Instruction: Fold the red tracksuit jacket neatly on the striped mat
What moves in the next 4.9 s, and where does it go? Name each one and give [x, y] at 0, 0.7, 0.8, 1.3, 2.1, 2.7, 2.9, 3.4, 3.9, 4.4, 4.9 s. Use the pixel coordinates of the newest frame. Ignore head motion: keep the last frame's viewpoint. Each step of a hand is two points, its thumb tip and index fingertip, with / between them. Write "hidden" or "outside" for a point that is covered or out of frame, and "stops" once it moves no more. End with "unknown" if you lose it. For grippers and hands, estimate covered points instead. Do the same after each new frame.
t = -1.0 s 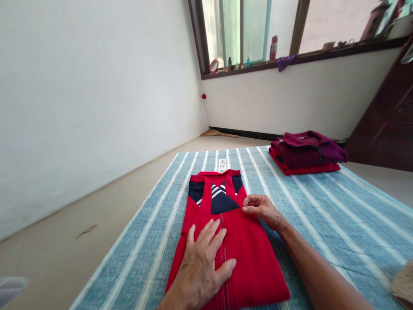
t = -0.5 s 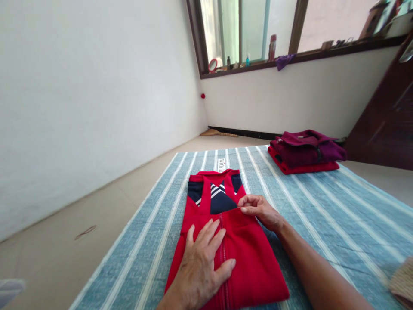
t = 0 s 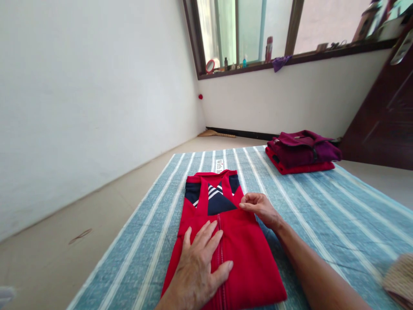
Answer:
right hand: [239, 207]/[242, 208] [235, 210]/[241, 217] [238, 207]/[239, 212] [235, 209]/[239, 216] [237, 212]/[241, 214] [240, 212]/[243, 212] [240, 208]/[243, 210] [216, 232]/[212, 235] [221, 229]/[213, 233] stops

